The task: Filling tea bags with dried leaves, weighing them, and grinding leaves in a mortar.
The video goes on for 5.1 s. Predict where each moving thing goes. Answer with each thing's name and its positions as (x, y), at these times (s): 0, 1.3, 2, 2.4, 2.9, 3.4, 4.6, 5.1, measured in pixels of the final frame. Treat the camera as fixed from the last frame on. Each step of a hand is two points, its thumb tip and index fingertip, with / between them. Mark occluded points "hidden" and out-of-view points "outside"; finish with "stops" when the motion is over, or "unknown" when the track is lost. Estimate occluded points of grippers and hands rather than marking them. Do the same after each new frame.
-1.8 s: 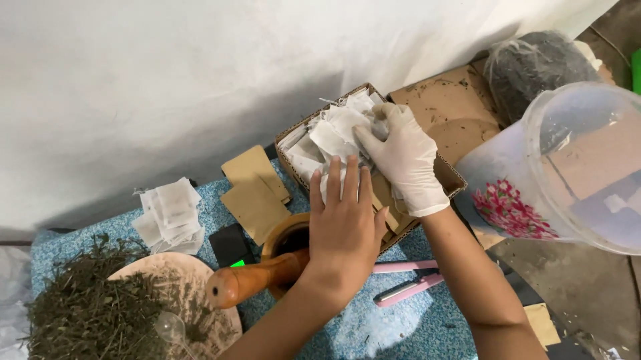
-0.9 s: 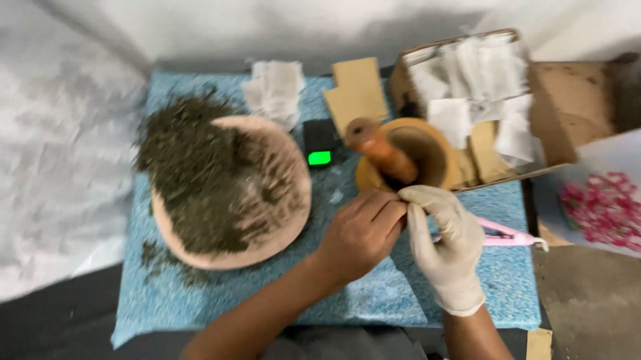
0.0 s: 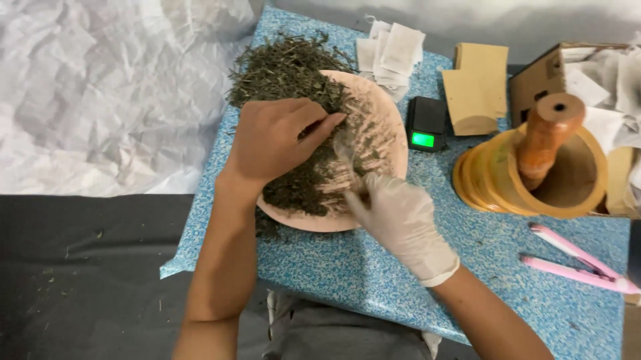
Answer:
left hand: (340, 118)/(322, 130) (319, 97)/(312, 114) (322, 103)/(312, 111) (323, 102)/(309, 114) (322, 102)/(306, 116) (324, 102)/(310, 113) (324, 104)/(308, 117) (321, 102)/(302, 118)
right hand: (348, 189)/(378, 200) (332, 178)/(328, 164) (334, 181)/(331, 157) (317, 198)/(321, 172) (308, 168)/(305, 161) (341, 172)/(332, 156) (331, 180)/(350, 163) (343, 166)/(350, 165)

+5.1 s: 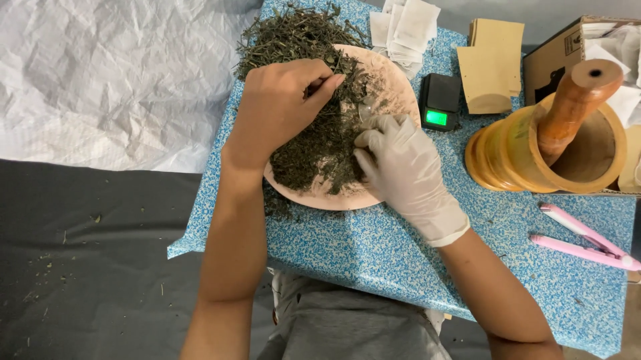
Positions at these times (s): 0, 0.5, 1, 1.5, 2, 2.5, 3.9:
left hand: (339, 77)/(318, 96) (341, 78)/(317, 98) (340, 76)/(317, 95) (338, 75)/(316, 96) (346, 82)/(326, 100) (356, 86)/(343, 101) outside
right hand: (356, 147)/(363, 146) (349, 156)/(351, 151) (327, 151)/(331, 142) (339, 179)/(334, 151) (334, 168)/(344, 176) (349, 169)/(340, 157) outside

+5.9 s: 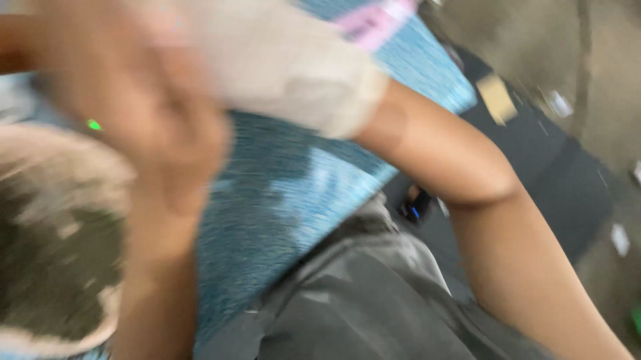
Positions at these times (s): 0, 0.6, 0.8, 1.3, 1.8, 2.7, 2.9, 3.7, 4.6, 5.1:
wooden mortar: (126, 32) (126, 32) (126, 32) (126, 32) (126, 32) (126, 32) (126, 32) (126, 32) (149, 127) (177, 117)
wooden pestle: (15, 45) (15, 45) (15, 45) (15, 45) (15, 45) (15, 45) (15, 45) (15, 45) (129, 87) (144, 146)

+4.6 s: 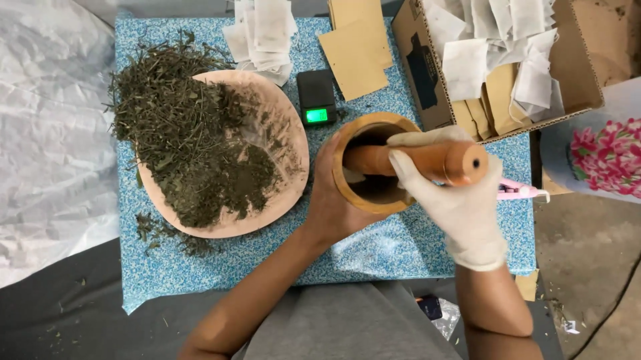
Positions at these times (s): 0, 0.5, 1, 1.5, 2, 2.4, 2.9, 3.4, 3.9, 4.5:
wooden pestle: (421, 162) (402, 187) (414, 158) (411, 169) (402, 145) (405, 155) (420, 161) (402, 176) (413, 161) (397, 159)
left hand: (402, 203)/(353, 132) (394, 212)/(332, 137) (398, 207)/(336, 139) (389, 200)/(332, 131) (386, 199)/(327, 127) (387, 200)/(327, 128) (392, 192)/(341, 150) (389, 198)/(338, 153) stops
right hand: (394, 157)/(402, 142) (381, 210)/(380, 171) (381, 164)/(386, 157) (375, 158)/(388, 168) (369, 160)/(372, 141) (382, 178)/(380, 145) (386, 183)/(389, 153) (380, 196)/(375, 166) (383, 183)/(382, 155) (373, 182)/(373, 157)

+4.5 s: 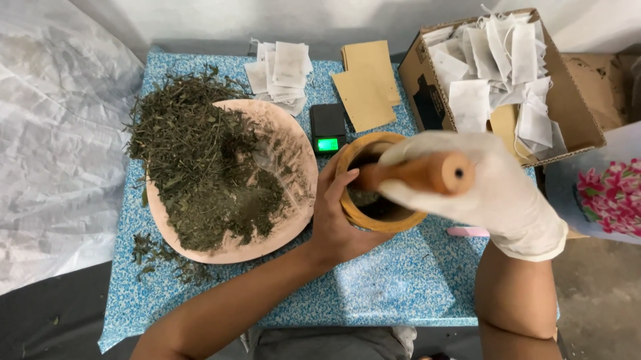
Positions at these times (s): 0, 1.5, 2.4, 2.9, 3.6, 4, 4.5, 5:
wooden pestle: (416, 174) (429, 179) (421, 190) (423, 172) (420, 189) (421, 184) (439, 197) (423, 202)
right hand: (391, 197)/(391, 173) (399, 201)/(402, 171) (394, 214)/(386, 178) (395, 193)/(399, 163) (401, 213)/(397, 174) (405, 204)/(397, 174) (420, 215)/(409, 190) (403, 229)/(392, 191)

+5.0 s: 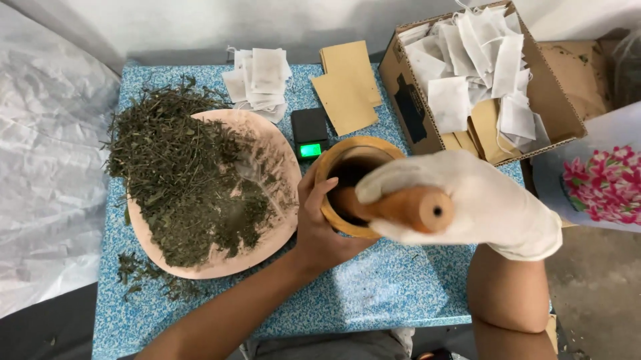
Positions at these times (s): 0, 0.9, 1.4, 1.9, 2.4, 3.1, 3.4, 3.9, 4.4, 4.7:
wooden pestle: (396, 206) (401, 201) (395, 181) (389, 187) (396, 199) (388, 180) (386, 155) (392, 146) (400, 155) (405, 154)
left hand: (383, 228)/(335, 181) (382, 229)/(335, 181) (382, 226)/(334, 179) (383, 227)/(333, 180) (381, 227)/(333, 180) (382, 225)/(328, 178) (383, 228)/(317, 166) (381, 220)/(311, 162) (385, 235)/(345, 129) (387, 231)/(357, 124)
right hand: (378, 235)/(365, 197) (368, 213)/(371, 195) (359, 194)/(373, 175) (362, 206)/(364, 177) (361, 215)/(366, 189) (357, 195)/(364, 171) (355, 169)/(368, 156) (360, 146)/(362, 143) (370, 158)/(370, 150) (376, 171)/(383, 148)

